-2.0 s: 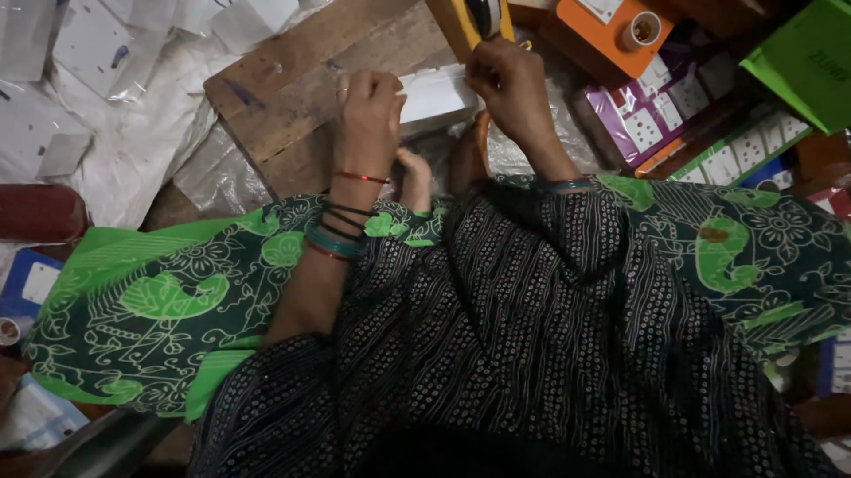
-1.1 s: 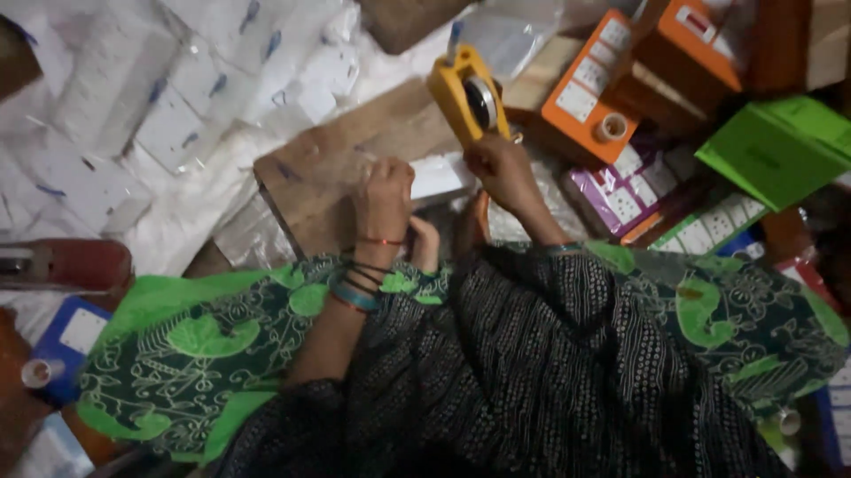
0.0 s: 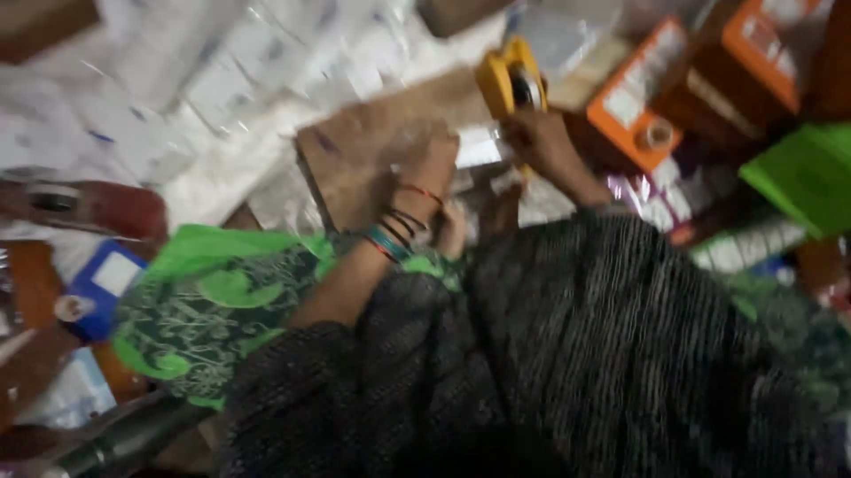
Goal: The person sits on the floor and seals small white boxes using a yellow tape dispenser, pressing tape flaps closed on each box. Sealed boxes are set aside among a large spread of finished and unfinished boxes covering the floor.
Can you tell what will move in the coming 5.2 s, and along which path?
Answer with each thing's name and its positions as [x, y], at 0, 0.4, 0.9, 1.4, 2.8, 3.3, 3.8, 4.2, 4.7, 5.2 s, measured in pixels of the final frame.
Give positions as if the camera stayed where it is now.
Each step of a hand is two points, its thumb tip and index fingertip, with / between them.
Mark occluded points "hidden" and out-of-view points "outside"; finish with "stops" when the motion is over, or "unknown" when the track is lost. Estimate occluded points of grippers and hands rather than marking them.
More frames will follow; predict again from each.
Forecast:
white plastic-wrapped box: [473, 149] [476, 151] [463, 139] [465, 138] [462, 133] [458, 130] [467, 133] [472, 133] [470, 139] [450, 160]
yellow tape dispenser: [513, 84] [513, 84] hidden hidden [515, 122] [515, 122] [515, 122] [515, 122] [515, 122] [513, 98]
left hand: [444, 152]/[448, 147] [444, 164]/[444, 157] [445, 152]/[449, 138] [444, 136]/[444, 125] [447, 145]/[448, 132] [450, 148]/[452, 124] [457, 150]/[448, 121] [451, 156]/[444, 120] [463, 162]/[445, 125] [435, 173]/[430, 143]
right hand: [505, 139]/[508, 130] [515, 146]/[516, 137] [507, 119]/[508, 115] unknown

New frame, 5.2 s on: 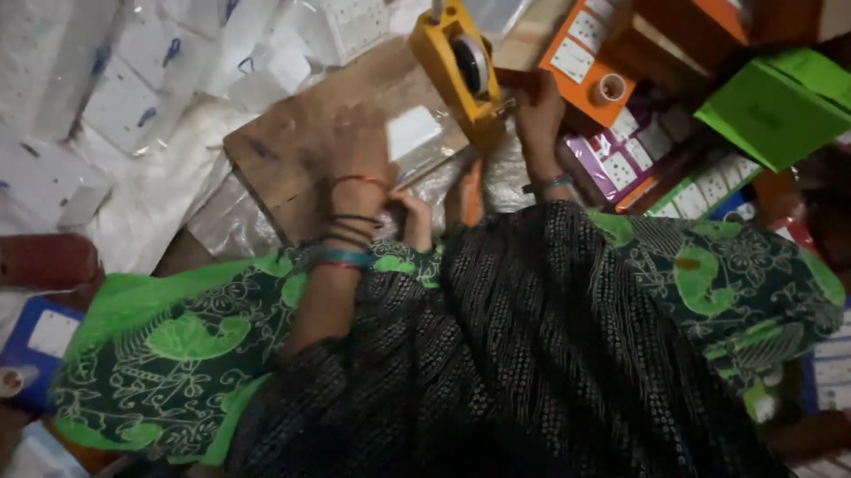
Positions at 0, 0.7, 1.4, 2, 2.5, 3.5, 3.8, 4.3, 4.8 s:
white plastic-wrapped box: [404, 141] [405, 120] [414, 122] [413, 122] [411, 124] [438, 135] [425, 143] [432, 138] [417, 148]
left hand: [391, 157]/[380, 126] [420, 127]/[405, 77] [432, 127]/[409, 84] [419, 135]/[407, 86] [415, 134]/[428, 109] [438, 145]/[450, 85] [418, 130]/[407, 81] [446, 154]/[437, 136] [429, 149]/[417, 114]
right hand: [513, 75]/[524, 60] [500, 67]/[497, 69] [479, 126]/[472, 129] [431, 117]/[440, 102] [424, 128]/[447, 93] [437, 160]/[420, 115] [431, 160]/[418, 116] [427, 151]/[426, 108] [404, 158]/[409, 103]

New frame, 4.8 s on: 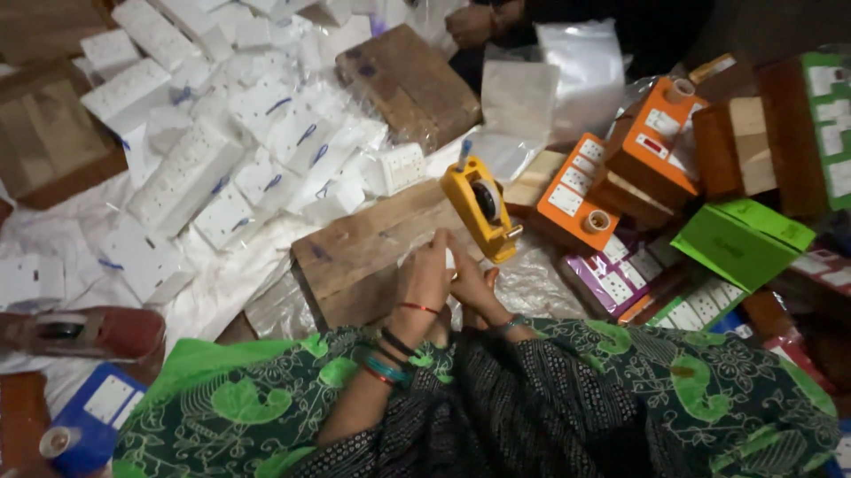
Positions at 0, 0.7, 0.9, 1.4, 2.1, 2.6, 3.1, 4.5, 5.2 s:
white plastic-wrapped box: [443, 266] [420, 263] [413, 268] [410, 274] [416, 272] [407, 267] [408, 267] [428, 251] [418, 262]
left hand: [452, 267]/[444, 239] [453, 265]/[451, 246] [448, 263]/[449, 254] [446, 268]/[461, 236] [455, 275]/[464, 259] [453, 266]/[458, 265] [457, 268]/[468, 258] [421, 253]/[425, 250] [417, 248]/[419, 238]
right hand: [430, 273]/[438, 231] [430, 269]/[434, 242] [425, 274]/[427, 246] [484, 254]/[433, 245] [424, 278]/[425, 247] [450, 260]/[428, 244] [419, 279]/[418, 255] [432, 289]/[415, 261] [423, 277]/[417, 277]

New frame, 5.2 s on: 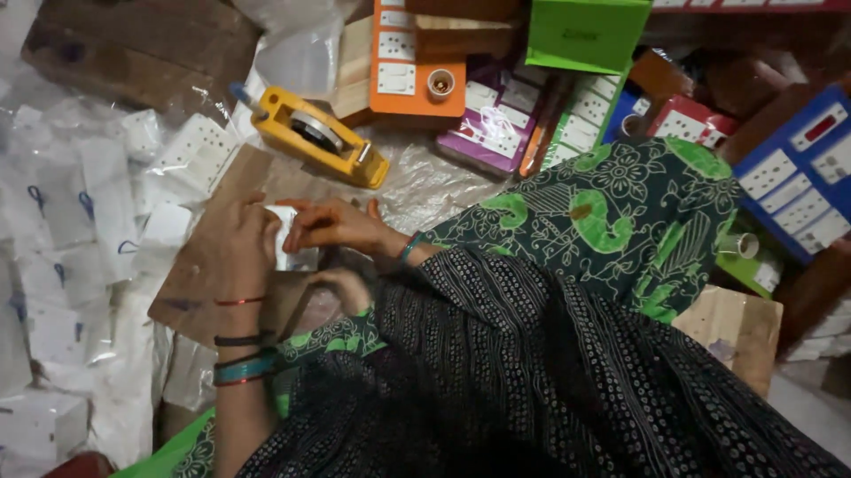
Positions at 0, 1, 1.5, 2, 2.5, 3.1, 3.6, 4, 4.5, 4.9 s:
white plastic-wrapped box: [286, 236] [313, 201] [303, 199] [304, 199] [303, 209] [299, 211] [302, 202] [300, 203] [298, 211] [304, 211]
yellow tape dispenser: [319, 137] [319, 137] [319, 137] [319, 137] [319, 137] [319, 137] [319, 137] [319, 137] [331, 160] [325, 167]
right hand: [302, 248]/[296, 251] [311, 193]/[288, 161] [312, 179]/[298, 156] [311, 181]/[297, 158] [306, 200]/[295, 171] [305, 199]/[289, 177] [304, 181]/[296, 176] [351, 208]/[304, 208] [366, 118]/[350, 98] [349, 119]/[349, 123]

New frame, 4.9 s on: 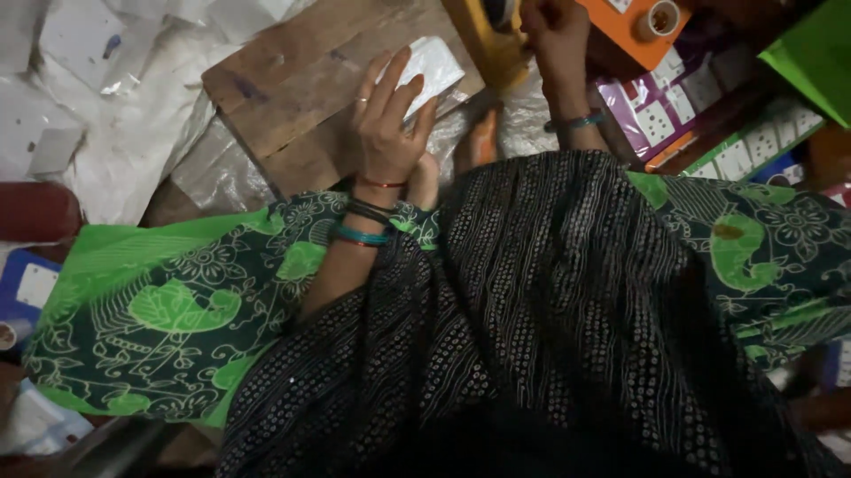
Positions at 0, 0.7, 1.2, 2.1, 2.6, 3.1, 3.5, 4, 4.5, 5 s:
yellow tape dispenser: [492, 37] [491, 33] [480, 15] [480, 15] [480, 15] [480, 15] outside outside [478, 22] [478, 22]
left hand: [429, 96]/[419, 79] [432, 93]/[420, 83] [437, 92]/[425, 81] [443, 92]/[430, 81] [442, 90]/[425, 82] [451, 114]/[421, 42] [440, 100]/[427, 51] [418, 105]/[390, 37] [433, 100]/[374, 39] [442, 91]/[355, 42]
right hand: [524, 3]/[520, 6] [516, 62]/[508, 60] [514, 33]/[510, 36] [451, 43]/[470, 35] [462, 84]/[479, 66] [470, 91]/[476, 66] [523, 7]/outside [498, 6]/outside [535, 53]/[532, 58] [519, 49]/[515, 50]

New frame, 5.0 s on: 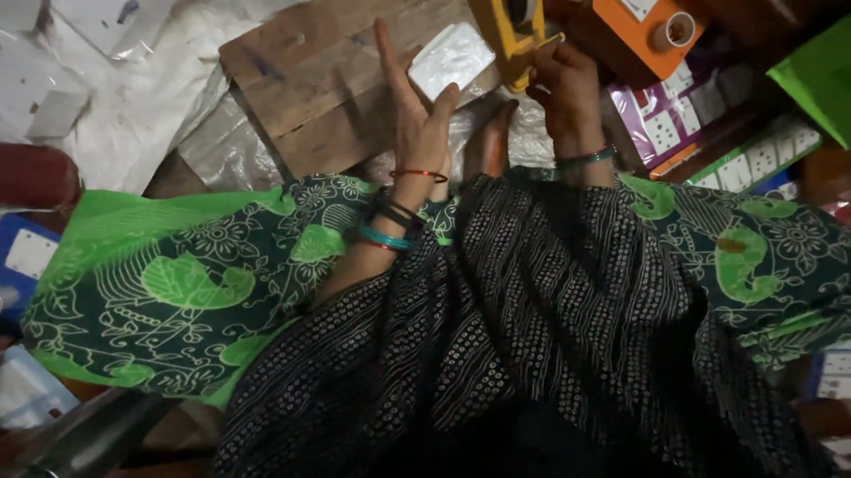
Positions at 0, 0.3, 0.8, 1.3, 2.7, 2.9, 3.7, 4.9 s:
yellow tape dispenser: [512, 33] [512, 33] [512, 33] [512, 33] outside [503, 39] [511, 43] outside
left hand: [460, 87]/[379, 31] [452, 75]/[381, 28] [452, 73]/[427, 35] [449, 79]/[452, 54] [453, 100]/[452, 47] [457, 90]/[466, 49] [460, 85]/[430, 20] [438, 85]/[450, 41]
right hand: [536, 52]/[532, 53] [497, 49]/[489, 41] [456, 64]/[475, 41] [477, 89]/[492, 66] [530, 14]/outside [524, 18]/[525, 3] [510, 79]/[507, 79] [453, 70]/[478, 55]

